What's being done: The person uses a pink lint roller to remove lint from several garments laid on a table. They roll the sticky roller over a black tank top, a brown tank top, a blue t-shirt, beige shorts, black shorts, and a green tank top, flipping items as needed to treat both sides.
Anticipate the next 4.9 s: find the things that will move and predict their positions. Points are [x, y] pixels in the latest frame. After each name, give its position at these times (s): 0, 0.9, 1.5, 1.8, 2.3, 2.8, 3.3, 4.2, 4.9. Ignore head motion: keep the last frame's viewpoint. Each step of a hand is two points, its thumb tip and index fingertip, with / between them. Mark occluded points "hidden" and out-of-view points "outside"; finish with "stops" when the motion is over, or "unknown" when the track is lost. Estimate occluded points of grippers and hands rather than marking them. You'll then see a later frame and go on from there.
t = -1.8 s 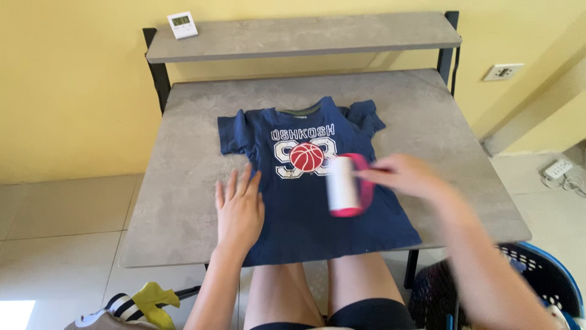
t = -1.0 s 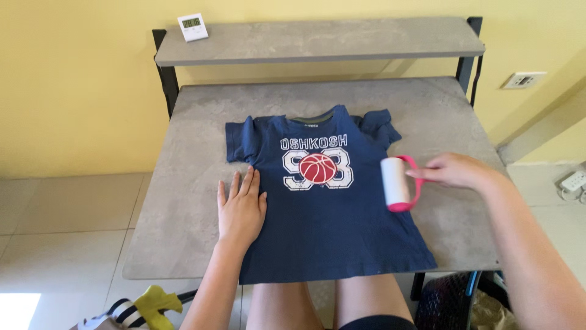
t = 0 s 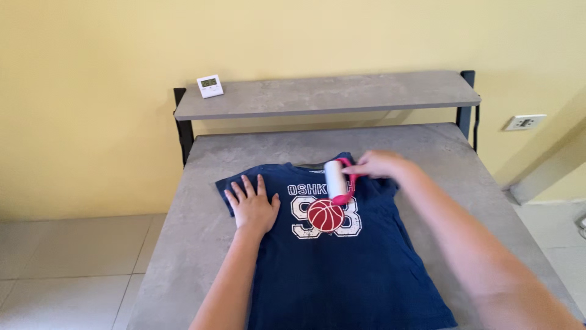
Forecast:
pink lint roller: [343, 179] [410, 146] [377, 163] [415, 168] [375, 146] [270, 180] [244, 159] [473, 227] [480, 218]
blue basketball-print t-shirt: [334, 243] [334, 243] [334, 243] [334, 243] [334, 243] [334, 243] [334, 243] [327, 237] [282, 266]
left hand: [277, 196]/[257, 176] [349, 194]/[338, 169] [348, 179]/[345, 157] [350, 180]/[347, 158] [295, 180]/[286, 161] [273, 218]/[222, 189] [273, 221]/[220, 192] [271, 276]/[248, 275] [198, 312]/[201, 314]
right hand: [344, 172]/[359, 176] [410, 162]/[421, 163] [386, 154]/[405, 167] [423, 162]/[436, 168] [393, 153]/[395, 139] [278, 182]/[273, 176] [252, 160]/[249, 151] [478, 251]/[499, 237] outside/[347, 327]

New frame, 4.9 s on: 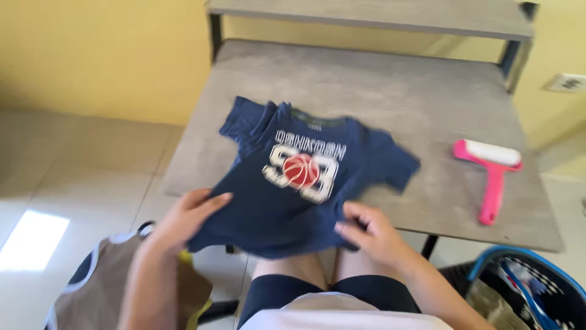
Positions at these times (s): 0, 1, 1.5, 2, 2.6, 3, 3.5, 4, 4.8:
blue basketball-print t-shirt: [295, 183] [15, 287] [125, 309] stops
beige cargo shorts: [494, 307] [494, 307] [494, 307] [494, 307] [494, 307] outside [512, 326] outside outside
left hand: [223, 199]/[223, 205] outside outside [234, 259]/[231, 252] [465, 296]/[468, 288] [468, 301]/[472, 292] [467, 297]/[469, 290] [464, 295]/[464, 288] [506, 315]/[506, 313]
right hand: [340, 229]/[352, 226] [76, 241]/[85, 239] [209, 281]/[213, 266] [324, 254]/[322, 249] outside outside outside outside outside

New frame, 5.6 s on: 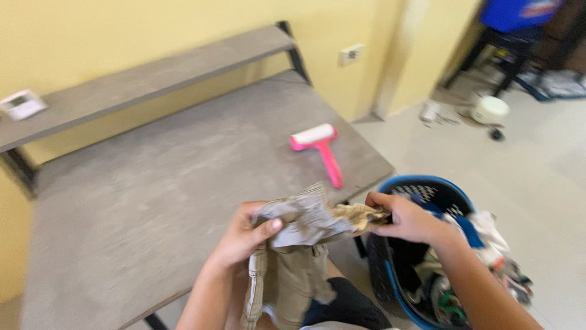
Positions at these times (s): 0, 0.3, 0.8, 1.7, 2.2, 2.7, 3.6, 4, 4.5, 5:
pink lint roller: [319, 147] [319, 147] [319, 147] [317, 147] [230, 168] [267, 187] [236, 189] [277, 214] [282, 172] [203, 231]
beige cargo shorts: [298, 248] [261, 255] [238, 221] [230, 213] [230, 213] [230, 213] [230, 213] [230, 213] [234, 204] [214, 212]
left hand: [279, 222]/[288, 217] [187, 258]/[191, 254] [148, 221]/[143, 215] [231, 205]/[224, 177] [202, 187]/[209, 164] [205, 185]/[211, 164] [211, 187]/[208, 167] [214, 189]/[209, 167] [196, 195]/[177, 186] [170, 250]/[155, 229]
right hand: [374, 232]/[367, 211] [330, 228]/[326, 192] [255, 146]/[253, 138] [316, 165]/[330, 148] [240, 173]/[231, 165] [280, 193]/[269, 183] [248, 195]/[244, 186] [296, 224]/[279, 211] [299, 177]/[300, 168] [197, 217]/[223, 208]

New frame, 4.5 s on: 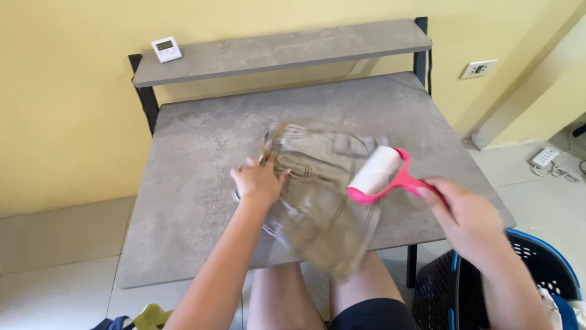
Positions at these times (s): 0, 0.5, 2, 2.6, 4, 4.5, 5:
pink lint roller: [387, 178] [284, 209] [359, 235] [392, 202] [368, 106] [286, 156] [329, 153]
beige cargo shorts: [320, 192] [305, 195] [305, 195] [307, 200] [310, 210] stops
left hand: [289, 172]/[271, 156] [256, 218]/[247, 193] [255, 218]/[248, 192] [259, 277]/[263, 229] [246, 168]/[235, 158] [264, 180]/[255, 159] [263, 186]/[256, 162]
right hand: [421, 195]/[419, 183] [294, 197]/[316, 195] [375, 226]/[392, 234] [393, 271]/[409, 224] [354, 130]/[361, 128] [301, 146]/[322, 155] [341, 143]/[364, 154]

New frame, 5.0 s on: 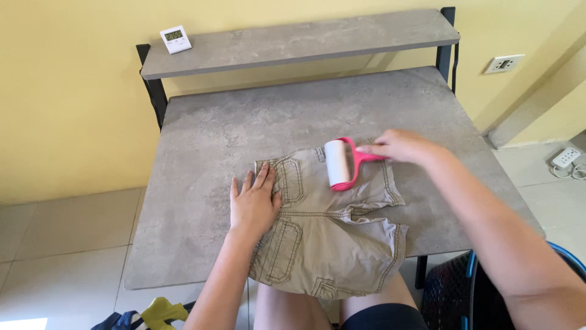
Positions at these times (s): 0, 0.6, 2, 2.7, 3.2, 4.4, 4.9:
pink lint roller: [347, 161] [358, 170] [406, 185] [336, 163] [358, 199] [395, 232] [410, 180]
beige cargo shorts: [325, 220] [325, 220] [328, 219] [324, 192] [324, 192] [324, 192] [326, 207]
left hand: [276, 195]/[269, 168] [276, 195]/[270, 169] [291, 233]/[286, 206] [295, 211]/[282, 186] [284, 210]/[281, 185] [285, 228]/[280, 201] [269, 239]/[272, 224]
right hand: [360, 150]/[383, 162] [380, 157]/[381, 166] [390, 237]/[413, 220] [355, 165]/[373, 179] [374, 194]/[392, 197] [415, 227]/[439, 243] [399, 257]/[413, 221]

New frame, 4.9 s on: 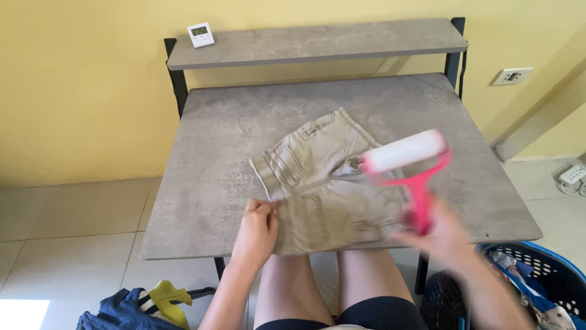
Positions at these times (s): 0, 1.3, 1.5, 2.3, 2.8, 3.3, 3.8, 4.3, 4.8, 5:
pink lint roller: [409, 168] [232, 219] [177, 241] [125, 324] [200, 286] [389, 185] [434, 170] [443, 169] stops
beige cargo shorts: [330, 188] [192, 303] outside outside outside outside hidden hidden hidden hidden
left hand: [275, 215]/[278, 202] [73, 329]/[108, 316] outside outside outside [296, 237]/[300, 224] [399, 211]/[403, 198] [480, 301]/[488, 299] [471, 310]/[474, 309] [474, 306]/[470, 304]
right hand: [395, 238]/[411, 207] [227, 289]/[231, 255] [172, 308]/[176, 279] outside [218, 326]/[223, 313] [394, 215]/[403, 215] [446, 191]/[463, 191] [490, 328]/[498, 329] [497, 325]/[499, 329] outside

